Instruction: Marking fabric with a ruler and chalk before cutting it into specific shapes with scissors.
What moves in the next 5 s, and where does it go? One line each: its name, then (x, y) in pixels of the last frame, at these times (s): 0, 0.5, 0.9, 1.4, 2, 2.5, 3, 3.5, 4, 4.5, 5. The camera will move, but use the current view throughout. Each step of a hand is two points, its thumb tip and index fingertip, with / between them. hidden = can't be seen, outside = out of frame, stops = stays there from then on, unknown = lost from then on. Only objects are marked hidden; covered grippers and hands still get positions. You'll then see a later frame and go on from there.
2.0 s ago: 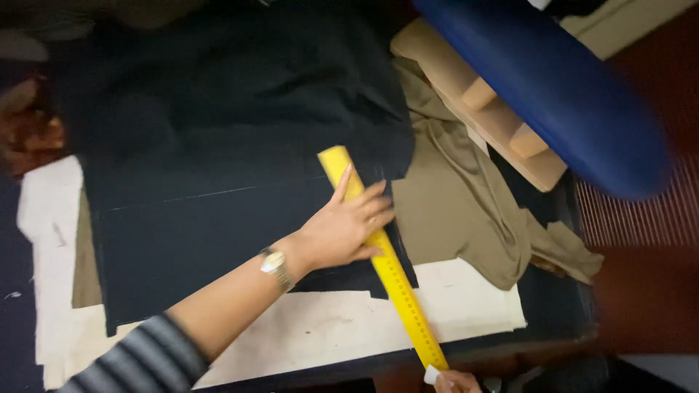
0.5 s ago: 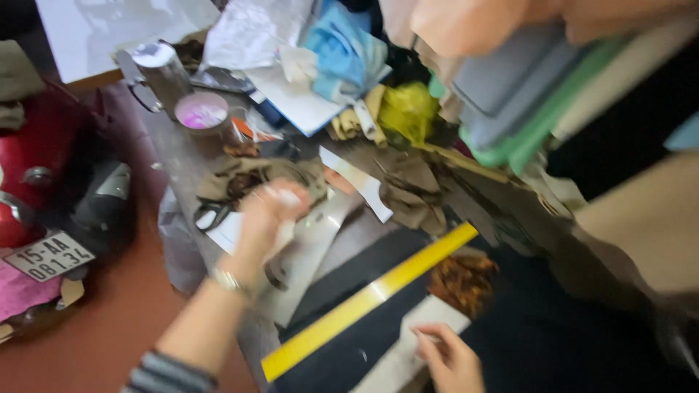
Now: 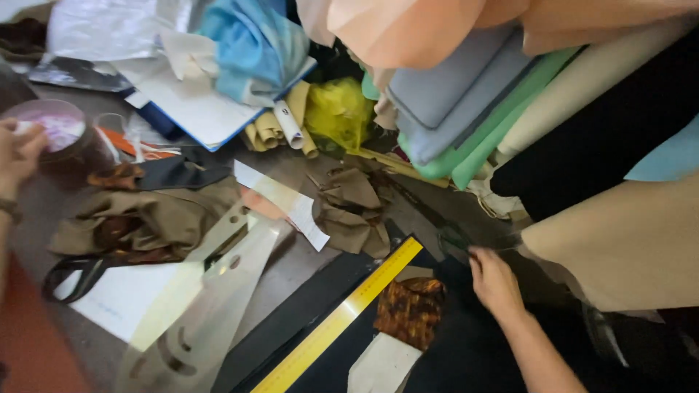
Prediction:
green-handled scissors: (435, 221) (439, 219) (448, 235) outside outside outside outside outside outside outside outside
left hand: (52, 124)/(33, 127) (151, 206)/(153, 194) (199, 342)/(207, 326) (319, 385)/(339, 367) outside outside outside outside outside outside outside
right hand: (471, 261)/(469, 252) (462, 248)/(459, 218) (461, 256)/(468, 237) outside/(392, 385) outside outside outside outside outside outside outside

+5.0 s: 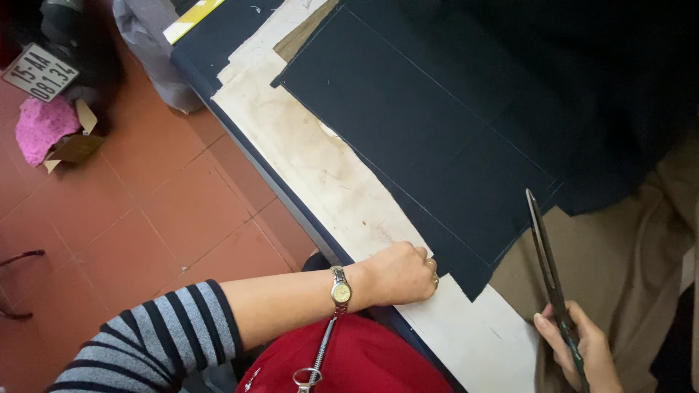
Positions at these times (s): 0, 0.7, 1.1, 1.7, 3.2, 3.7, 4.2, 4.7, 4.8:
green-handled scissors: (555, 295) (555, 296) (555, 296) (556, 300) (568, 358) (570, 359) (564, 337) stops
left hand: (422, 274)/(416, 279) (420, 273)/(415, 277) (419, 274)/(415, 277) (420, 274)/(416, 276) (475, 295)/(455, 292) (470, 293)/(464, 289) (461, 285)/(468, 288) stops
right hand: (537, 318)/(544, 325) (537, 318)/(544, 325) (537, 318)/(544, 325) (537, 319)/(545, 325) (600, 374)/outside (599, 391)/(582, 386) (579, 361)/(574, 369) (564, 354)/(584, 364) (564, 355)/(583, 364)

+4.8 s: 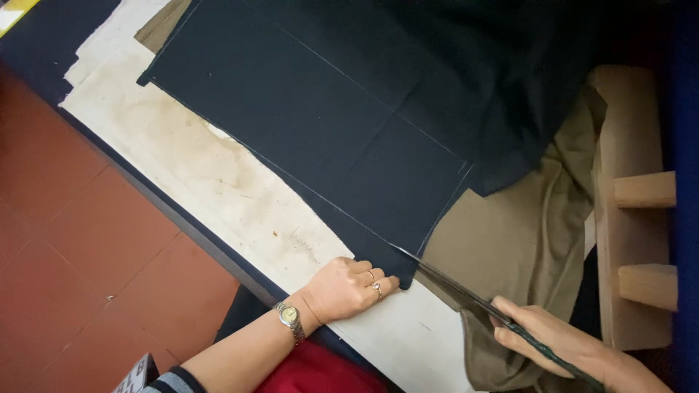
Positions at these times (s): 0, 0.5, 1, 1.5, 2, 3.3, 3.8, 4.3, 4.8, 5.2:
green-handled scissors: (486, 308) (489, 305) (489, 310) (468, 290) (465, 288) (448, 274) (423, 259) (419, 258) (414, 253) (402, 246)
left hand: (385, 278)/(393, 280) (389, 277)/(393, 279) (387, 274)/(395, 278) (389, 274)/(394, 278) (390, 274)/(393, 278) (390, 279)/(393, 279) (384, 280)/(393, 282) (383, 280)/(392, 282) (327, 246)/(328, 225) (324, 245)/(325, 229)
right hand: (491, 329)/(507, 335) (491, 326)/(509, 330) (494, 327)/(493, 338) (466, 306)/(487, 315) (464, 303)/(483, 313) (447, 290)/(464, 296) (424, 275)/(448, 281) (413, 270)/(437, 280) (413, 266)/(438, 271) (402, 260)/(426, 266)

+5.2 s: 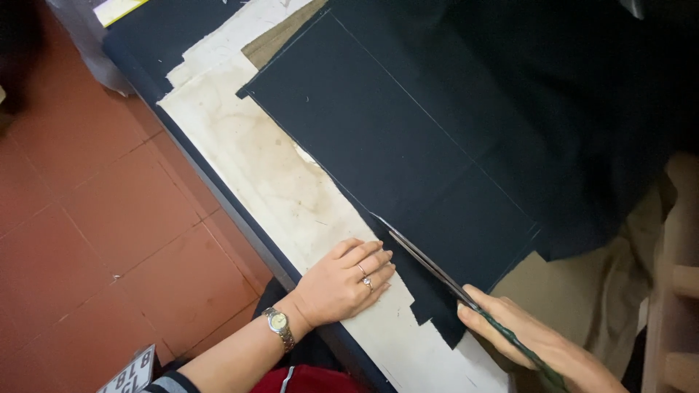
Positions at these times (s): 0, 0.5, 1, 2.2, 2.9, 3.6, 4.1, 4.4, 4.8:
green-handled scissors: (457, 293) (454, 292) (440, 280) (422, 259) (437, 267) (434, 260) (410, 247) (400, 234) (403, 233)
notched dark fabric scrap: (434, 306) (434, 306) (434, 306) (434, 306) (434, 306) (377, 254) stops
left hand: (392, 283)/(395, 267) (391, 284)/(393, 267) (389, 285)/(391, 269) (388, 287)/(391, 271) (355, 227)/(350, 225) (333, 194)/(327, 197) stops
right hand: (456, 307)/(480, 318) (453, 311)/(461, 324) (434, 294)/(464, 307) (416, 265)/(425, 253) (487, 301)/(457, 275) (444, 277)/(434, 283) (409, 260)/(404, 276) (421, 269)/(411, 248) (409, 249)/(410, 243)

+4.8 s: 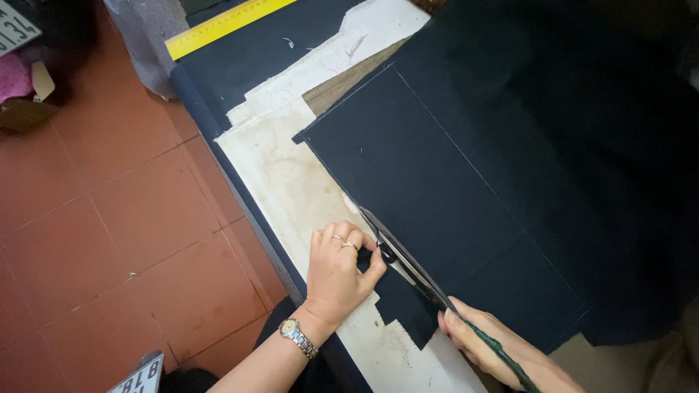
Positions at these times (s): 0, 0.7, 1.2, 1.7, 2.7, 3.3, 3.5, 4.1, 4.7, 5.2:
green-handled scissors: (440, 297) (442, 301) (429, 281) (432, 289) (412, 262) (416, 265) (402, 251) (395, 241) (377, 222) (378, 222)
notched dark fabric scrap: (407, 308) (408, 309) (405, 310) (403, 312) (402, 316) (400, 317) (401, 316) (398, 314) stops
thin dark fabric strip: (380, 253) (374, 257) (375, 257) (373, 259) (365, 258) (365, 259) stops
left hand: (375, 248)/(369, 250) (374, 252)/(367, 254) (374, 253)/(367, 255) (370, 256)/(364, 260) (364, 261)/(357, 265) stops
right hand: (448, 318)/(446, 306) (435, 306)/(437, 333) (425, 292)/(434, 316) (418, 291)/(414, 316) (411, 264)/(418, 300) (416, 270)/(419, 304) (401, 253)/(409, 289) (389, 239)/(409, 273) (369, 223)/(388, 260) (369, 222)/(389, 258)

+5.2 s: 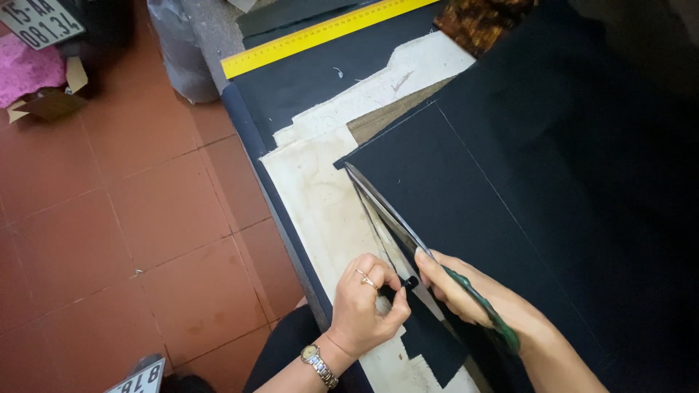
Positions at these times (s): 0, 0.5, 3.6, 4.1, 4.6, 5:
green-handled scissors: (422, 249) (419, 240) hidden hidden outside outside
thin dark fabric strip: (401, 283) (399, 279) (339, 161) outside stops
left hand: (402, 287)/(396, 289) (403, 282)/(397, 289) (334, 141)/(347, 142) outside (387, 239)/(384, 239) (412, 313)/(410, 306)

